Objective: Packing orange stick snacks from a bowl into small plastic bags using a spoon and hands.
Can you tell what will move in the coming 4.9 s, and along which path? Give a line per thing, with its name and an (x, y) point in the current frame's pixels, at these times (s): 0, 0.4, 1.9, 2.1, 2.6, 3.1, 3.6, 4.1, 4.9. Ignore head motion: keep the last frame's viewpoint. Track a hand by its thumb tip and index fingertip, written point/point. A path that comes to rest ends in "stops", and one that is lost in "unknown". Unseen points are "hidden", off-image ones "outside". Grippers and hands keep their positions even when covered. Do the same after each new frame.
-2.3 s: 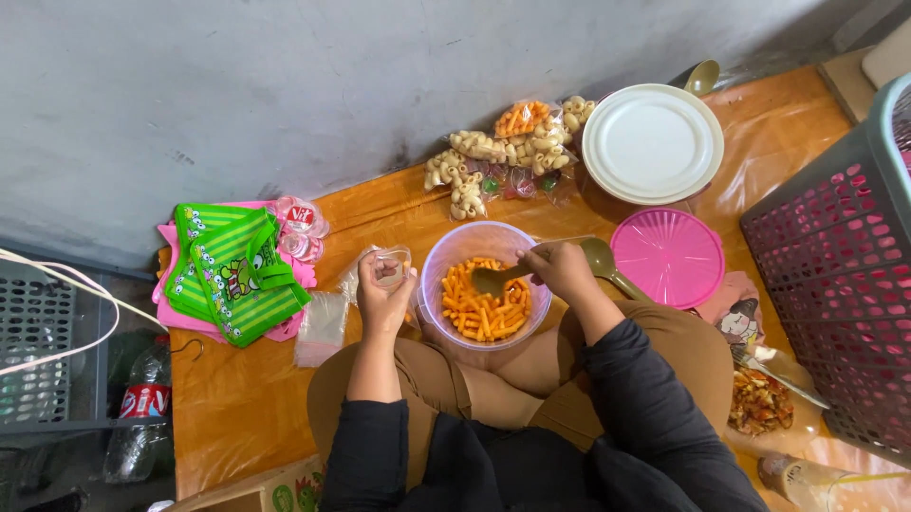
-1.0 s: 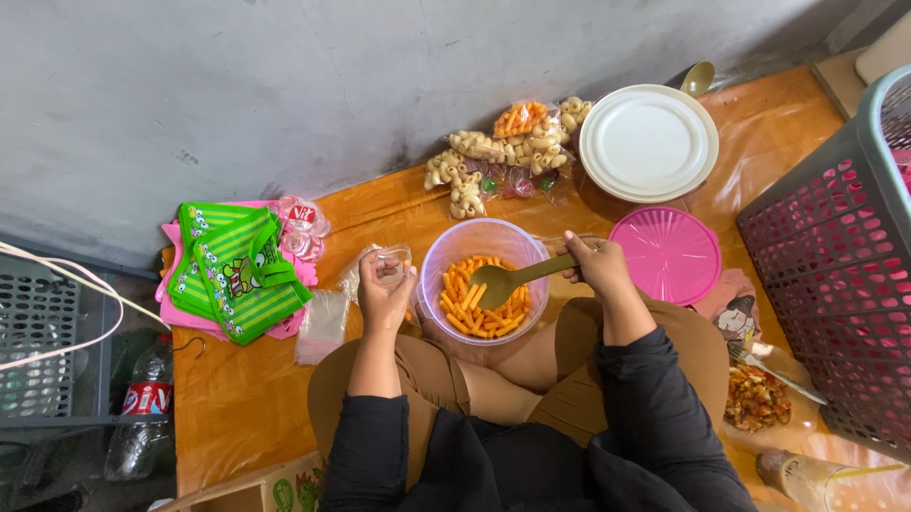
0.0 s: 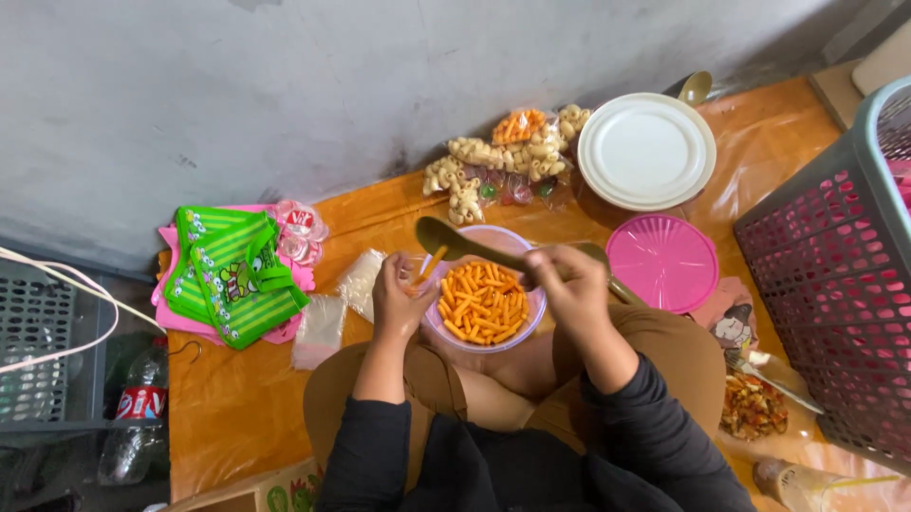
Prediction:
olive green plastic spoon: (477, 250) (497, 276) (508, 267) (504, 252) (487, 261) (476, 301) (461, 309) (464, 306) (516, 248)
small clear plastic bag: (416, 274) (399, 278) (400, 274) (402, 271) (387, 278) (386, 283) (388, 280) (385, 278) (399, 274)
left hand: (437, 287)/(405, 256) (403, 270)/(394, 262) (429, 283)/(386, 248) (432, 285)/(393, 249) (409, 265)/(394, 255) (391, 266)/(364, 252) (402, 271)/(362, 255) (403, 270)/(364, 253) (430, 282)/(390, 252)
right hand: (525, 255)/(523, 261) (516, 269)/(516, 265) (570, 236)/(556, 250) (568, 235)/(550, 248) (515, 258)/(514, 261) (488, 286)/(487, 287) (469, 308)/(469, 307) (468, 306)/(468, 303) (577, 226)/(560, 239)

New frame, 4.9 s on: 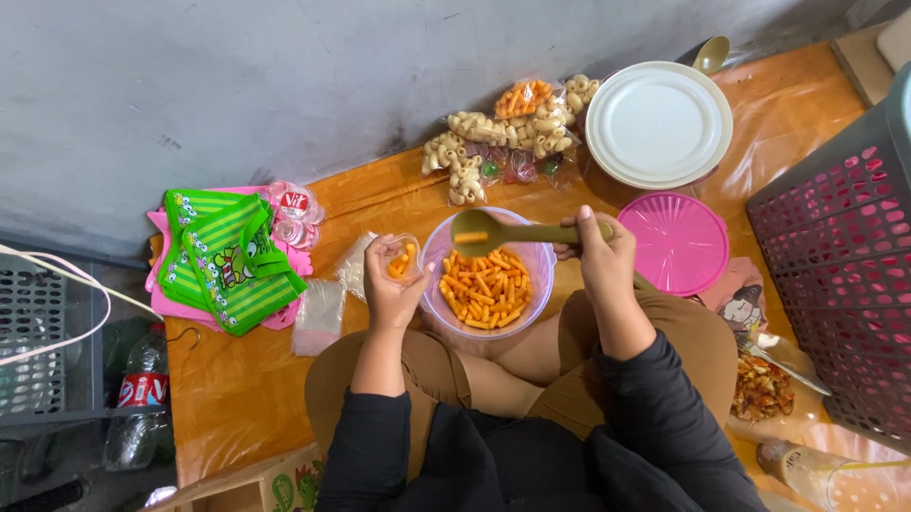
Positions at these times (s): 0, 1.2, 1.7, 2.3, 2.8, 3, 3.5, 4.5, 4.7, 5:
olive green plastic spoon: (524, 233) (475, 284) (504, 265) (463, 251) (471, 290) (477, 285) (501, 272) (485, 276) (460, 289) (477, 285)
small clear plastic bag: (400, 259) (386, 263) (383, 265) (397, 261) (385, 268) (382, 267) (389, 267) (400, 263) (395, 268) (386, 267)
left hand: (433, 268)/(391, 237) (400, 256)/(353, 243) (404, 258)/(357, 243) (430, 270)/(384, 236) (387, 249)/(366, 238) (400, 256)/(349, 239) (402, 253)/(375, 239) (398, 253)/(393, 247) (404, 253)/(372, 236) (411, 259)/(364, 234)
right hand: (589, 210)/(571, 223) (490, 262)/(492, 272) (553, 229)/(538, 244) (507, 274)/(491, 266) (477, 271)/(479, 275) (493, 260)/(491, 269) (548, 228)/(532, 247) (502, 265)/(501, 262) (468, 285)/(470, 285) (499, 259)/(496, 265)

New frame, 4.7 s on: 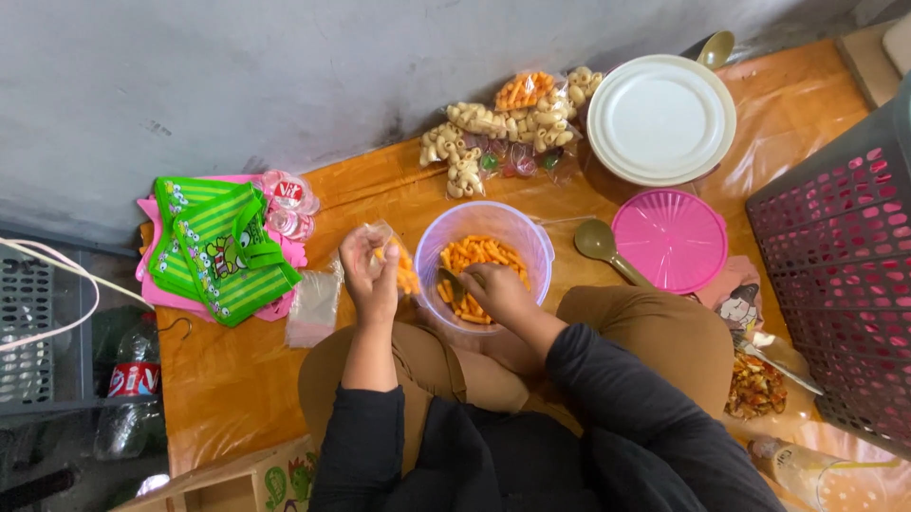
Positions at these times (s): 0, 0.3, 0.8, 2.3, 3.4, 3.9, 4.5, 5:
olive green plastic spoon: (457, 280) (473, 276) (489, 256) (459, 287) (472, 271) (498, 267) (466, 238) (461, 289)
left hand: (400, 244)/(366, 227) (407, 250)/(358, 225) (414, 253)/(368, 230) (396, 244)/(365, 230) (399, 247)/(363, 230) (419, 255)/(378, 228) (421, 254)/(383, 232) (361, 247)/(368, 244)
right hand: (465, 277)/(467, 277) (496, 250)/(494, 257) (533, 226)/(523, 236) (464, 269)/(471, 274) (486, 254)/(485, 259) (556, 234)/(537, 251) (510, 278)/(500, 271) (470, 292)/(471, 286)

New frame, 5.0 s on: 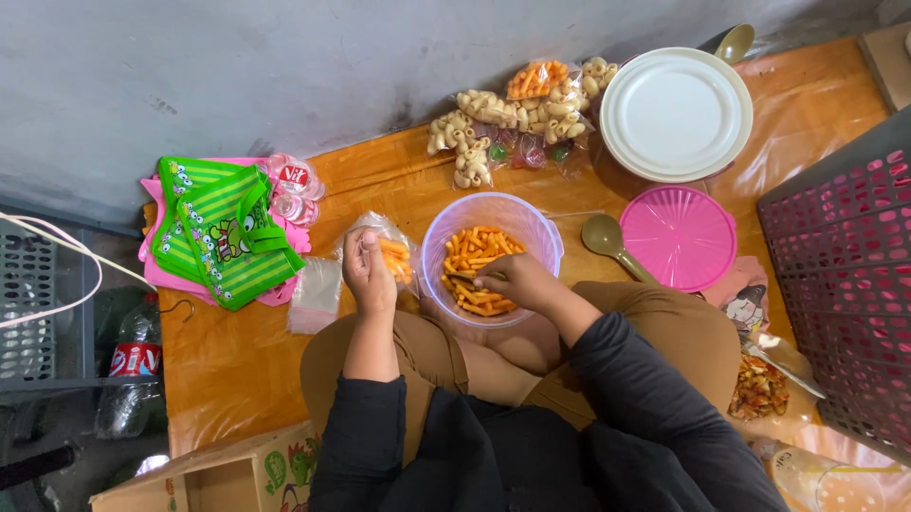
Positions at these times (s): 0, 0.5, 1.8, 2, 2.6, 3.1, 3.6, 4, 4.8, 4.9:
olive green plastic spoon: (470, 280) (509, 260) (493, 256) (473, 269) (501, 261) (565, 217) (547, 218) (477, 284) (512, 256) (521, 248)
small clear plastic bag: (390, 253) (384, 245) (396, 248) (391, 248) (382, 242) (443, 252) (444, 248) (416, 246) (404, 241) (413, 243)
left hand: (371, 235)/(378, 232) (407, 241)/(358, 220) (389, 233)/(392, 227) (397, 236)/(381, 226) (408, 242)/(363, 217) (476, 268)/(431, 218) (463, 262)/(431, 221) (420, 253)/(385, 215) (418, 248)/(374, 215) (426, 253)/(383, 219)
right hand: (479, 283)/(480, 278) (555, 222)/(545, 236) (513, 250)/(516, 248) (484, 262)/(485, 262) (552, 228)/(536, 242) (657, 210)/(618, 222) (607, 238)/(583, 239) (485, 292)/(485, 287) (565, 222)/(552, 235) (579, 215)/(565, 229)

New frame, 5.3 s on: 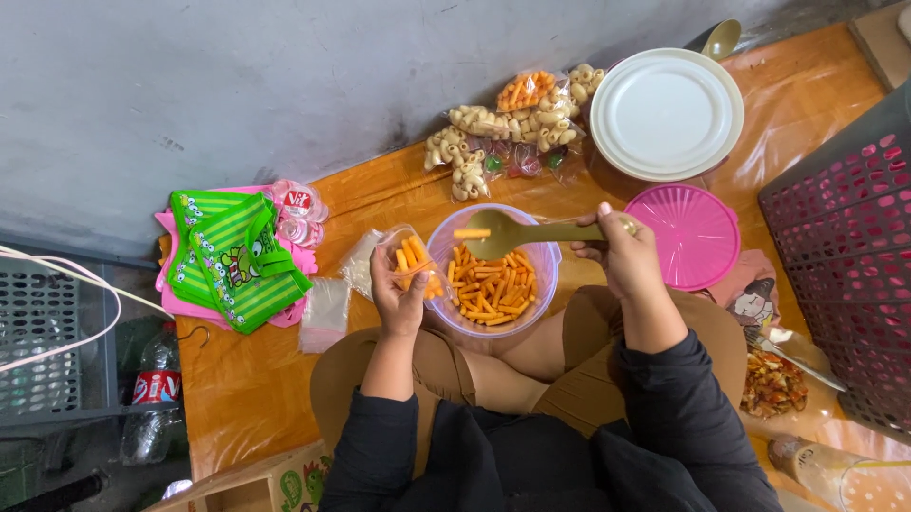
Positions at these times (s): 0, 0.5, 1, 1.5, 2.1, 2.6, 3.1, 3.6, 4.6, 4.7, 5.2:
olive green plastic spoon: (538, 233) (508, 226) (479, 276) (498, 264) (536, 235) (557, 216) (531, 243) (493, 266) (514, 243) (534, 225) (521, 226)
small clear plastic bag: (411, 262) (427, 267) (411, 263) (398, 260) (415, 263) (437, 265) (451, 266) (401, 260) (412, 263) (426, 267) (441, 268)
left hand: (430, 273)/(384, 240) (450, 279)/(407, 237) (412, 261)/(398, 239) (410, 268)/(378, 236) (428, 273)/(395, 239) (454, 274)/(423, 239) (471, 278)/(440, 244) (388, 258)/(384, 251) (422, 263)/(394, 239) (441, 264)/(414, 236) (452, 270)/(423, 240)
right hand: (606, 206)/(591, 221) (568, 252)/(551, 251) (483, 293)/(483, 289) (526, 228)/(525, 241) (589, 199)/(578, 216) (633, 180)/(619, 200) (592, 261)/(575, 266) (499, 261)/(505, 254) (565, 205)/(556, 221) (597, 194)/(582, 212) (577, 247)/(563, 249)

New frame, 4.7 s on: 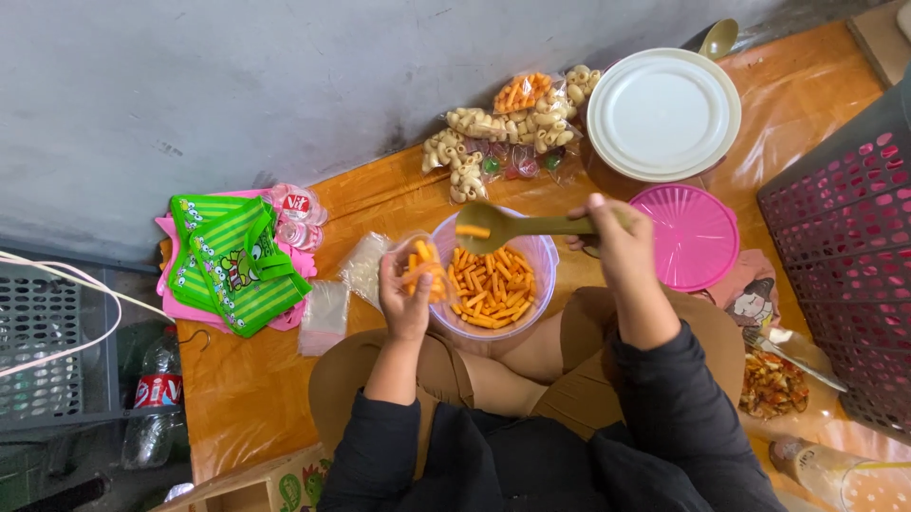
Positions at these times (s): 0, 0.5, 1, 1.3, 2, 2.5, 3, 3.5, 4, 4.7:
olive green plastic spoon: (532, 226) (518, 228) (475, 291) (499, 273) (474, 277) (474, 274) (485, 278) (507, 256) (496, 247) (516, 224)
small clear plastic bag: (424, 269) (440, 269) (401, 267) (394, 271) (340, 263) (350, 256) (358, 264) (405, 263) (440, 272) (430, 270)
left hand: (440, 266)/(412, 237) (450, 272)/(421, 241) (388, 266)/(384, 255) (384, 264)/(358, 246) (325, 268)/(296, 254) (334, 256)/(323, 250) (360, 257)/(330, 244) (417, 258)/(386, 234) (457, 272)/(427, 246) (428, 259)/(423, 245)
right hand: (596, 194)/(581, 213) (574, 250)/(560, 251) (483, 280)/(487, 283) (519, 242)/(520, 250) (482, 279)/(485, 272) (483, 278)/(480, 274) (512, 250)/(512, 257) (550, 236)/(547, 242) (548, 271)/(546, 270) (558, 243)/(561, 239)

